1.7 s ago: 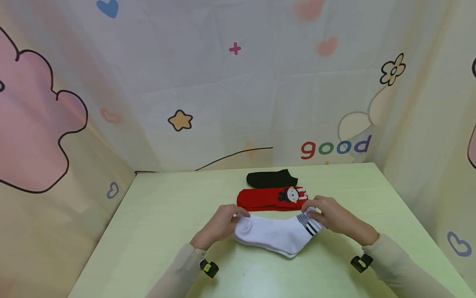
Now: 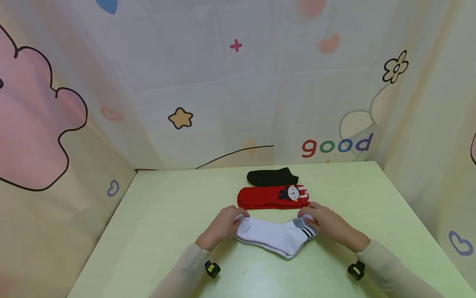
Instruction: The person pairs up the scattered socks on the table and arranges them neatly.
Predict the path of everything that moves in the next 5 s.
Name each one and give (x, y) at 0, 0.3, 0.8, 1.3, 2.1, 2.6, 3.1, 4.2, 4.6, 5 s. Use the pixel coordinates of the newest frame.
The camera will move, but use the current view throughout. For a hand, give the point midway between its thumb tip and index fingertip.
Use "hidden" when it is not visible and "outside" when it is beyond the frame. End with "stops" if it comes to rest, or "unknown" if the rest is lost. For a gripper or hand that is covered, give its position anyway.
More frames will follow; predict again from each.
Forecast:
white socks with black stripes: (275, 236) (275, 236) (275, 236) (275, 236) (274, 236) (274, 236) (274, 236) (275, 231) (275, 226) (275, 225)
left hand: (248, 215) (248, 216) (248, 214) (252, 213) (258, 230) (256, 233) (256, 234) (257, 229) (258, 224) (258, 223)
right hand: (299, 216) (299, 216) (301, 214) (298, 217) (291, 237) (291, 241) (294, 240) (292, 235) (291, 231) (291, 229)

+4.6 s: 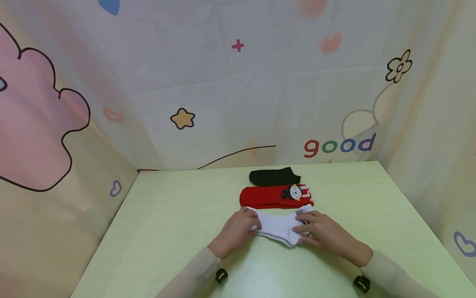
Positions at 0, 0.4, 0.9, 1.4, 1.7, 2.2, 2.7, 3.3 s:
left hand: (260, 224) (260, 223) (261, 222) (262, 222) (260, 217) (240, 199) (228, 193) (221, 189)
right hand: (294, 231) (294, 230) (294, 229) (294, 229) (294, 229) (295, 226) (295, 225) (297, 219)

